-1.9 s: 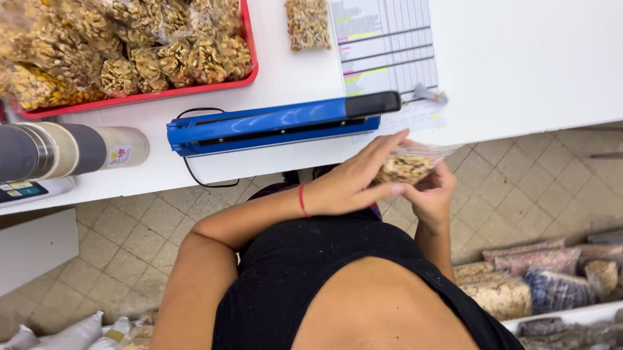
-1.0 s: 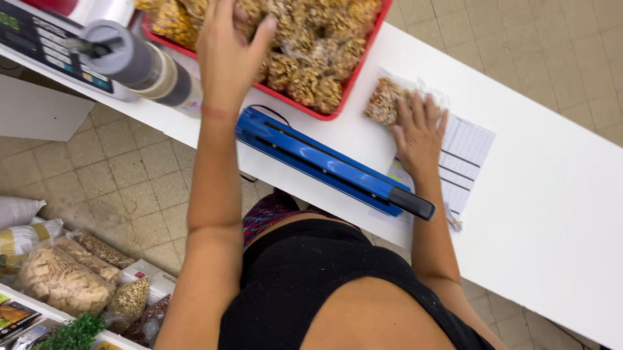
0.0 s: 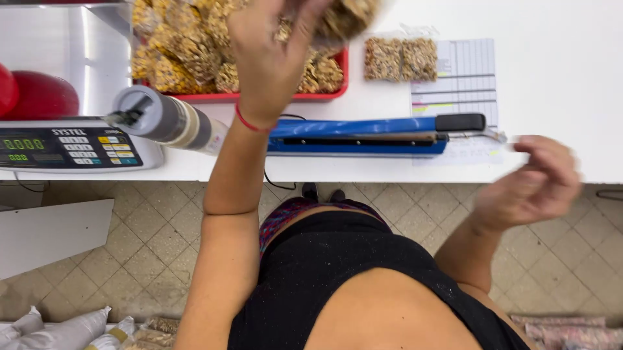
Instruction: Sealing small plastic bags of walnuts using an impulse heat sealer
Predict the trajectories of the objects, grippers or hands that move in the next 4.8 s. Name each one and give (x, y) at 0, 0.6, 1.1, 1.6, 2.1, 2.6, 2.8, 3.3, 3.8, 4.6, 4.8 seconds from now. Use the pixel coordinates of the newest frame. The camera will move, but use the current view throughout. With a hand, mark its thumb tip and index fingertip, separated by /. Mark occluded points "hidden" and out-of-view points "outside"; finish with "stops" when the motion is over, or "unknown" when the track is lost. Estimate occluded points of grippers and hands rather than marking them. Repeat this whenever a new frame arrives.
small clear bag of walnuts: hidden (388, 165) (388, 161) (392, 175) (388, 167) (375, 168) (376, 168) (377, 171) (379, 168) (361, 167) (367, 168)
right hand: (534, 173)/(535, 152) (389, 184)/(395, 161) (405, 172)/(404, 166) (374, 186)/(389, 156) (377, 185)/(392, 153) (364, 183)/(381, 155) (383, 179)/(392, 160) (393, 165)/(387, 165) (399, 162)/(393, 162) (375, 166)/(375, 165) (383, 165)/(383, 164)

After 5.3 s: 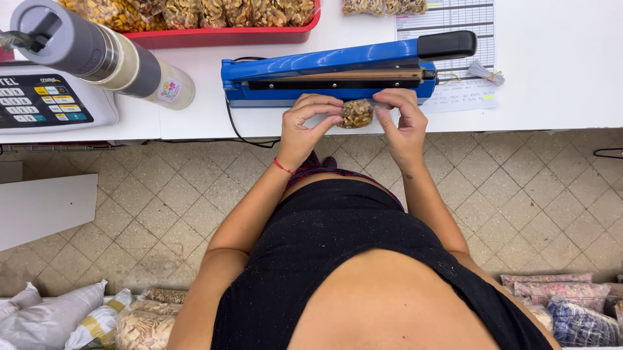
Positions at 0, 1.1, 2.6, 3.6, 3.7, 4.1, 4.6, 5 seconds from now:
small clear bag of walnuts: (356, 114) (355, 105) (356, 115) (343, 109) stops
left hand: (343, 116)/(341, 113) (336, 103)/(334, 100) (342, 110)/(344, 104) (343, 114)/(346, 108) (341, 114)/(345, 107) (339, 110)/(347, 105) stops
right hand: (378, 104)/(374, 102) (380, 98)/(380, 99) (371, 109)/(374, 108) (364, 68)/(374, 76) (366, 66)/(381, 71) (353, 105)/(323, 81) (361, 114)/(325, 61) (379, 108)/(356, 57)

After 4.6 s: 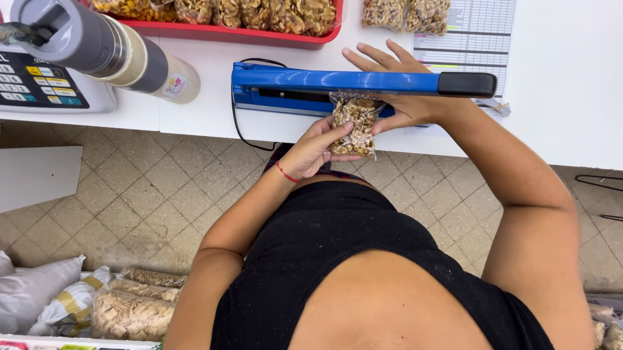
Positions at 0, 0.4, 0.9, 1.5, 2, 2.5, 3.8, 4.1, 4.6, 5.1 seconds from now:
right hand: (373, 137)/(342, 75) (392, 133)/(374, 75) (467, 89)/(455, 79) (437, 96)/(425, 82) (438, 97)/(425, 83) (438, 97)/(425, 83) (418, 117)/(387, 87) (366, 98)/(350, 67) (335, 86)/(319, 69) (387, 99)/(377, 76)

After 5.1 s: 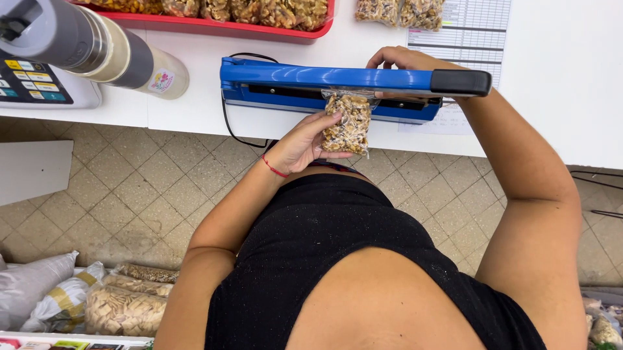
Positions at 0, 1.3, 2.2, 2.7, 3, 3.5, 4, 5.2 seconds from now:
small clear bag of walnuts: (348, 122) (352, 126) (351, 130) (356, 133) (358, 131) (347, 129) (354, 124) (354, 124)
bundle of small paper labels: (489, 102) (489, 102) (489, 102) (489, 102) (489, 102) (489, 102) (493, 99) (482, 115)
left hand: (341, 115)/(353, 112) (357, 151)/(356, 116) (355, 123)/(358, 123) (367, 132)/(368, 129) (374, 124)/(365, 125) (336, 111)/(329, 125) (418, 154)/(408, 154) (488, 106)/(483, 108)
right hand: (379, 96)/(369, 72) (378, 123)/(389, 108) (373, 123)/(377, 122) (379, 126)/(380, 129) (381, 126)/(381, 130) (374, 129)/(381, 127) (472, 119)/(484, 110) (506, 115)/(510, 111)

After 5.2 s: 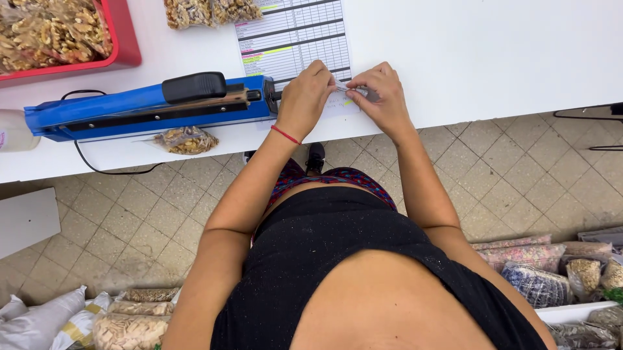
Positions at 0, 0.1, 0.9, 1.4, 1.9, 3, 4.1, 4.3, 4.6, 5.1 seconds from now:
small clear bag of walnuts: (186, 140) (186, 140) (186, 140) (186, 142) (179, 145) (178, 148) (200, 141) stops
bundle of small paper labels: (354, 90) (354, 90) (334, 88) (344, 89) stops
small white paper label strip: (338, 87) (338, 87) (311, 111) (187, 166) (148, 144) (128, 142) (154, 117) stops
left hand: (333, 85)/(329, 88) (334, 84)/(327, 89) (300, 120)/(297, 123) (152, 150)/(132, 139) (121, 145)/(124, 149) (113, 151)/(112, 151) (171, 163)/(178, 142) (171, 164)/(177, 144) (170, 167)/(175, 144) (172, 160)/(178, 137)
right hand: (346, 92)/(347, 87) (345, 91)/(348, 87) (317, 126)/(322, 101) (193, 160)/(194, 159) (156, 139)/(158, 143) (142, 148)/(137, 145) (154, 113)/(153, 91) (157, 115)/(160, 103) (162, 116)/(163, 103) (151, 111)/(151, 99)

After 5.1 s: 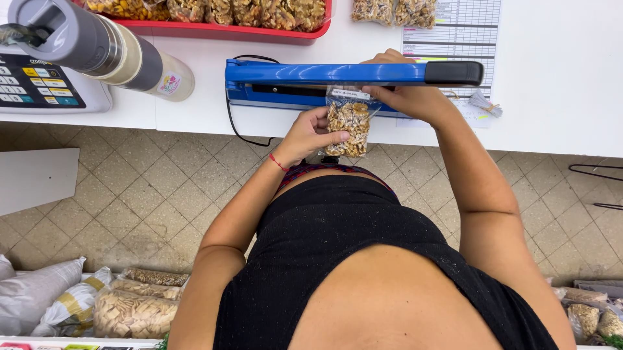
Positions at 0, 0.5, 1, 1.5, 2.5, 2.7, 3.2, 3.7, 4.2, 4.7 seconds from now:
small white paper label strip: (350, 94) (349, 91) (350, 96) (350, 93) (351, 95) (351, 91) (348, 91) (335, 90) (332, 92) (348, 93)
right hand: (363, 88)/(361, 77) (491, 70)/(457, 56) (430, 74)/(418, 80) (428, 77)/(414, 81) (436, 75)/(423, 78) (496, 85)/(465, 57) (366, 133)/(368, 88) (352, 133)/(338, 86) (340, 126)/(314, 75) (355, 127)/(351, 62)

